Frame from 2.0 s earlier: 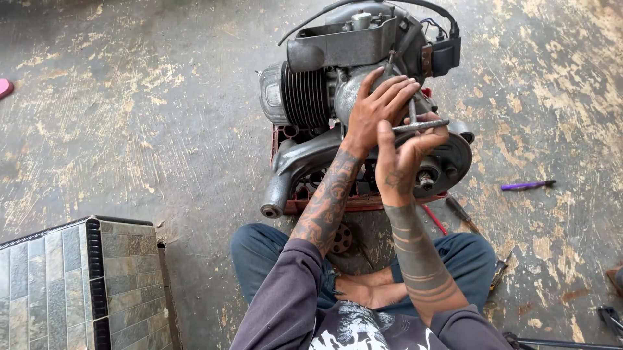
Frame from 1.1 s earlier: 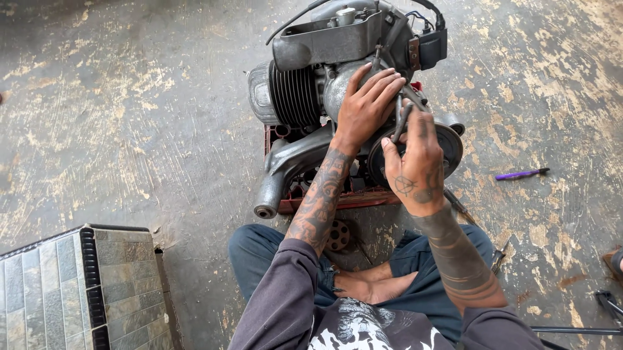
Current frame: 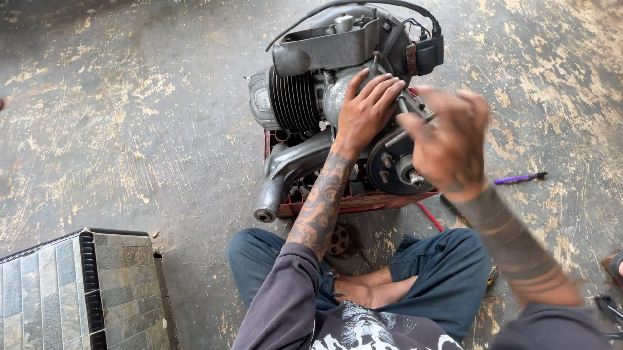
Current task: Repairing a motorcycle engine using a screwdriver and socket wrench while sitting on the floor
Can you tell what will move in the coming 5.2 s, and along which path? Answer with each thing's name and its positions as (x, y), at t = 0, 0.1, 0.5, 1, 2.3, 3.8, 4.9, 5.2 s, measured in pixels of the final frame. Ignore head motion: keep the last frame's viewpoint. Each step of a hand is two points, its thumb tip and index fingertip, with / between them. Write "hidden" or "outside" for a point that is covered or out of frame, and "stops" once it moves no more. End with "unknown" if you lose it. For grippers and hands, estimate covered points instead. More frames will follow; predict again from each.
T-handle socket wrench: (403, 107) (407, 120) (406, 118) (401, 102) (402, 95) (400, 102) (518, 230) (520, 233)
grey metal motorcycle engine: (349, 107) (349, 107) (349, 107) (349, 107) (349, 107) (349, 107) (386, 108) (393, 111)
left hand: (399, 101)/(402, 80) (397, 100)/(402, 80) (397, 98)/(403, 79) (399, 100)/(404, 80) (394, 98)/(399, 73) (396, 98)/(398, 79) (391, 101)/(395, 90) (394, 98)/(391, 93)
right hand: (419, 121)/(412, 118) (413, 133)/(444, 114) (384, 128)/(410, 114) (412, 124)/(394, 131) (404, 117)/(398, 106) (404, 125)/(399, 128) (533, 233)/(536, 226) (528, 238)/(531, 232)

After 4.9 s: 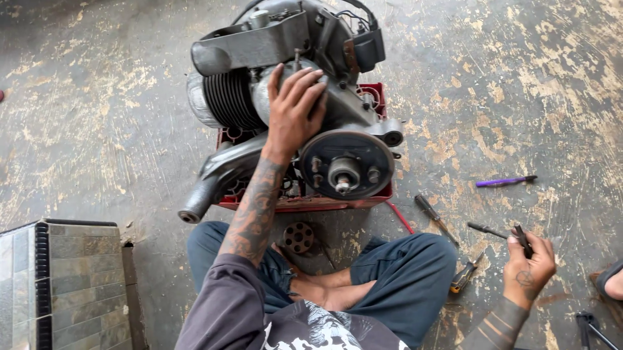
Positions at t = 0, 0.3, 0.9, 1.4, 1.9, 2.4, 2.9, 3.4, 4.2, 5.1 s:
T-handle socket wrench: (498, 234) (508, 236) (503, 257) (495, 254) (497, 261) (490, 260) (488, 259) (492, 204) (206, 106) (194, 103)
grey metal motorcycle engine: (290, 105) (299, 106) (280, 111) (280, 111) (275, 108) (278, 106) (281, 106) (289, 100) (293, 108) (295, 108)
left hand: (325, 94)/(325, 81) (330, 91)/(323, 86) (322, 84)/(313, 83) (319, 91)/(314, 89) (318, 87)/(307, 86) (317, 93)/(314, 78) (326, 86)/(315, 85) (303, 103)/(280, 79) (273, 111)/(245, 87) (150, 102)/(169, 111)
right hand: (515, 238)/(519, 231) (517, 243)/(521, 236) (515, 263)/(521, 254) (507, 261)/(512, 251) (510, 269)/(515, 260) (503, 266)/(508, 257) (502, 264)/(505, 255) (510, 212)/(519, 207) (211, 116)/(210, 109) (217, 111)/(217, 103)

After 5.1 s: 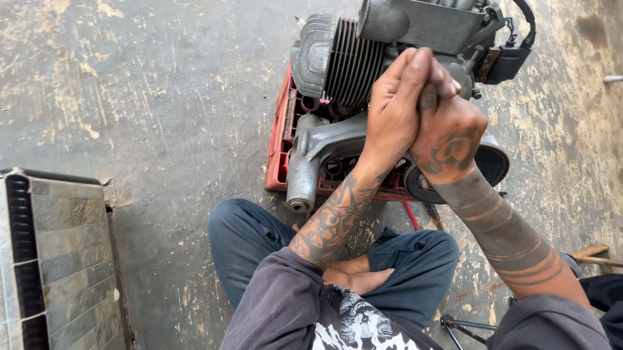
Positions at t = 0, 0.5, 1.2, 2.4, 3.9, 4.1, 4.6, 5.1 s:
T-handle socket wrench: (423, 72) (415, 67) (418, 74) (432, 115) (423, 197) (415, 176) (420, 176) (427, 173)
left hand: (422, 60)/(440, 82) (396, 80)/(416, 99) (382, 87)/(407, 104) (417, 101)/(424, 68) (421, 179)/(409, 158) (417, 166)/(409, 147) (425, 169)/(420, 146) (461, 203)/(463, 150)
right hand: (416, 86)/(427, 77) (419, 91)/(433, 112) (409, 94)/(427, 113) (431, 128)/(437, 125) (420, 218)/(429, 210) (409, 196)/(418, 184) (406, 170)/(414, 167) (400, 177)/(399, 165)

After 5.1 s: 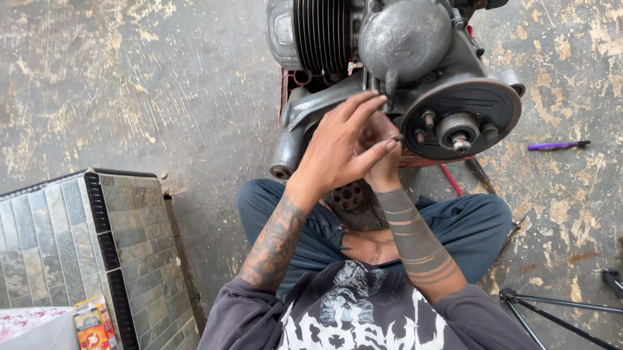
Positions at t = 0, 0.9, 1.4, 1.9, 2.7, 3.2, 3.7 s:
T-handle socket wrench: (389, 126) (358, 103) (326, 81) (327, 78) (518, 182) outside outside
grey metal motorcycle engine: (386, 58) (386, 58) (386, 58) (386, 58) (375, 61) (359, 54) (360, 61)
left hand: (391, 144)/(385, 95) (344, 124)/(343, 99) (346, 122)/(353, 109) (345, 136)/(345, 122) (368, 95)/(365, 72) (357, 78)/(358, 75) (347, 68)/(344, 64)
right hand: (362, 133)/(364, 123) (344, 121)/(355, 98) (342, 136)/(346, 120) (358, 145)/(366, 139) (546, 228)/(520, 190) (622, 275)/(612, 269) outside

